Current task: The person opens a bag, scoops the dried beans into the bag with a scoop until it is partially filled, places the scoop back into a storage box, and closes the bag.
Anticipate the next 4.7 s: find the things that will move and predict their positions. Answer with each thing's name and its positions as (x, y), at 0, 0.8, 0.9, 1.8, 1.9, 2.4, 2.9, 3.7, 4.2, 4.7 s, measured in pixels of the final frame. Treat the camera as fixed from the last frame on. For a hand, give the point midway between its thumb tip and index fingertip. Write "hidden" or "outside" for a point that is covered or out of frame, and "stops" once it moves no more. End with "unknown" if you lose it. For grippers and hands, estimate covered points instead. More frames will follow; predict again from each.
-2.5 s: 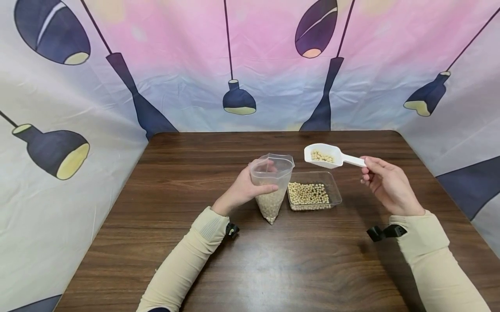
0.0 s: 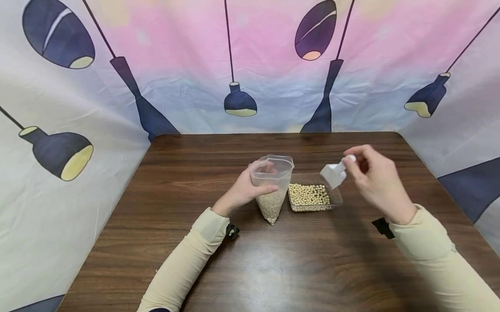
white plastic scoop: (336, 172) (333, 188) (330, 190) (311, 196) (311, 196) (316, 187) (328, 162) (313, 141) (309, 142) (307, 147)
right hand: (341, 157) (343, 168) (343, 171) (329, 189) (329, 189) (337, 185) (355, 163) (348, 138) (344, 136) (338, 138)

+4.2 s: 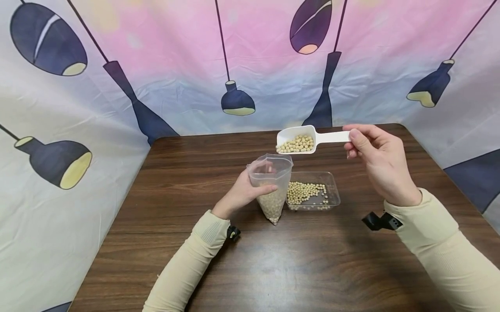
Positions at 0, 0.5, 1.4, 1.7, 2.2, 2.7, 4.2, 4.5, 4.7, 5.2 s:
white plastic scoop: (306, 140) (305, 143) (330, 180) (321, 179) (311, 185) (326, 166) (326, 167) (318, 185) (313, 189) (313, 193)
left hand: (268, 176) (268, 175) (268, 175) (269, 175) (270, 176) (267, 173) (262, 171) (258, 167) (261, 173) (269, 178)
right hand: (342, 131) (336, 134) (335, 166) (334, 166) (328, 178) (345, 165) (350, 160) (338, 179) (332, 184) (319, 166)

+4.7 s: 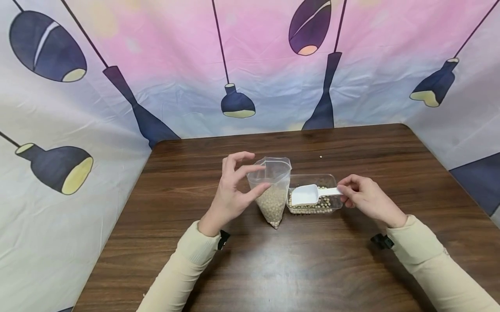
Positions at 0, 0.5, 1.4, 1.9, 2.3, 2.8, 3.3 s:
clear zip bag of beans: (271, 192) (273, 192) (257, 183) (257, 185) stops
left hand: (261, 177) (269, 182) (229, 174) (226, 169) (229, 174) (228, 175) (239, 175)
right hand: (333, 187) (320, 168) (267, 169) (268, 172) (267, 175) (266, 173) (252, 175)

